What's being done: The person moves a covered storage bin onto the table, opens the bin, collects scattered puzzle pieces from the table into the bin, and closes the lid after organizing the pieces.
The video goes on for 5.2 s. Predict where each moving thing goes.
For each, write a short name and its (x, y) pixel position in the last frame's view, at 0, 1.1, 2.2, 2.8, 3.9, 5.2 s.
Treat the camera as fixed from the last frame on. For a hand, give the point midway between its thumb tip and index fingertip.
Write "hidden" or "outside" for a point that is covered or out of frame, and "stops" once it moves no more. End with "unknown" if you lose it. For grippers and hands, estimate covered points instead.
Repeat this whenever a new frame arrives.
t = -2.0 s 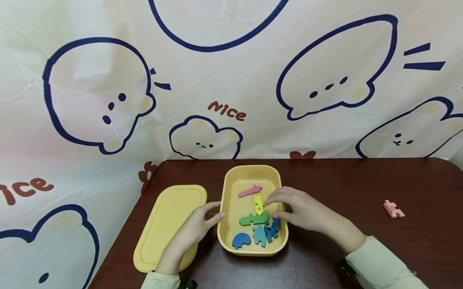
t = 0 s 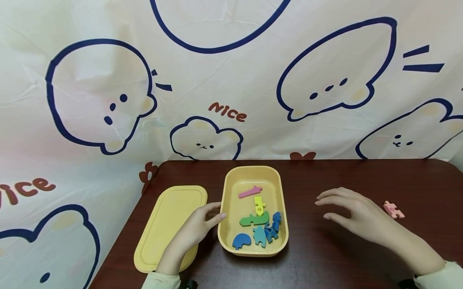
small light pink puzzle piece: (394, 210) (394, 210) (394, 210) (392, 211) (392, 211) (382, 208)
right hand: (316, 211) (348, 213) (379, 209) (383, 207) (381, 210) (372, 206)

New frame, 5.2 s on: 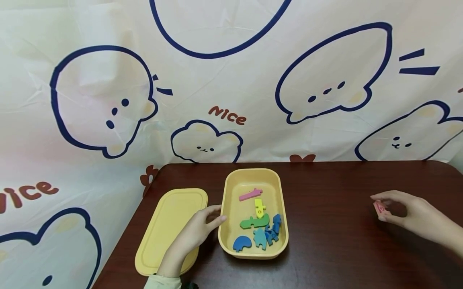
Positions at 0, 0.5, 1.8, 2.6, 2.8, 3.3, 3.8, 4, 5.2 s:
small light pink puzzle piece: (381, 209) (373, 208) (338, 205) (320, 209) (314, 210) (300, 208) (290, 208) (286, 208) (271, 204)
right hand: (371, 207) (363, 206) (328, 206) (310, 210) (305, 210) (292, 209) (280, 209) (277, 210) (262, 206)

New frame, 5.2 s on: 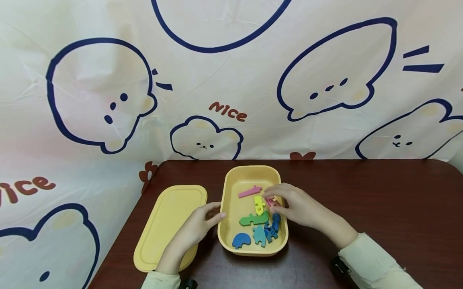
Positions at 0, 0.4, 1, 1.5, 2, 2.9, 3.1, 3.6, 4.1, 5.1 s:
left hand: (221, 209) (220, 208) (220, 208) (221, 208) (221, 207) (210, 203) (208, 201) (200, 192) (192, 188) (172, 183)
right hand: (262, 203) (260, 203) (263, 201) (268, 197) (279, 198) (308, 198) (313, 196) (323, 195) (328, 197) (328, 198)

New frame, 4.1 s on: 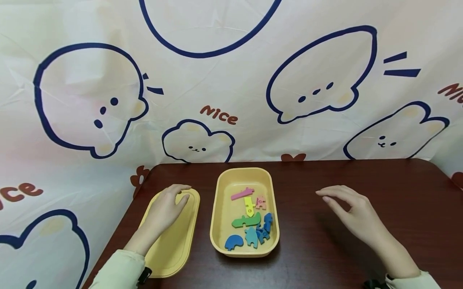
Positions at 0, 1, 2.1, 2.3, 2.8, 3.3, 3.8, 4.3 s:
left hand: (184, 191) (164, 187) (159, 195) (159, 195) (157, 193) (157, 190) stops

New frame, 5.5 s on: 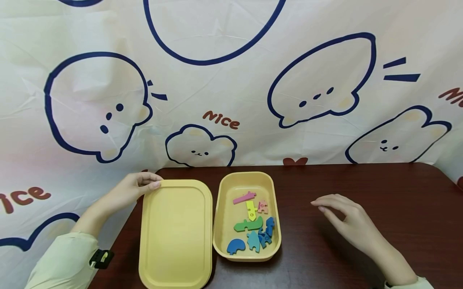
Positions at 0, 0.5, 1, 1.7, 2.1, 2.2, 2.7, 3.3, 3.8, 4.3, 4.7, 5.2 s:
yellow plastic lid: (176, 233) (179, 233) (191, 230) (218, 229) (227, 225) (229, 225) (236, 223) (238, 221) (242, 216) (245, 211) stops
left hand: (158, 183) (162, 179) (179, 173) (207, 171) (215, 168) (216, 167) (223, 167) (227, 168) (226, 166) (228, 166) (229, 170) (229, 172)

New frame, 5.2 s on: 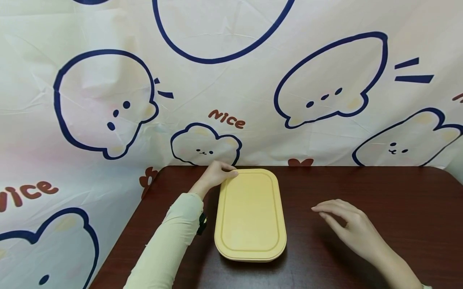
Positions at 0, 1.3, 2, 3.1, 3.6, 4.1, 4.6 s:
left hand: (233, 172) (223, 172) (217, 185) (218, 216) (219, 218) (218, 208) (218, 198)
right hand: (312, 213) (303, 208) (288, 211) (275, 227) (274, 229) (276, 219) (275, 204)

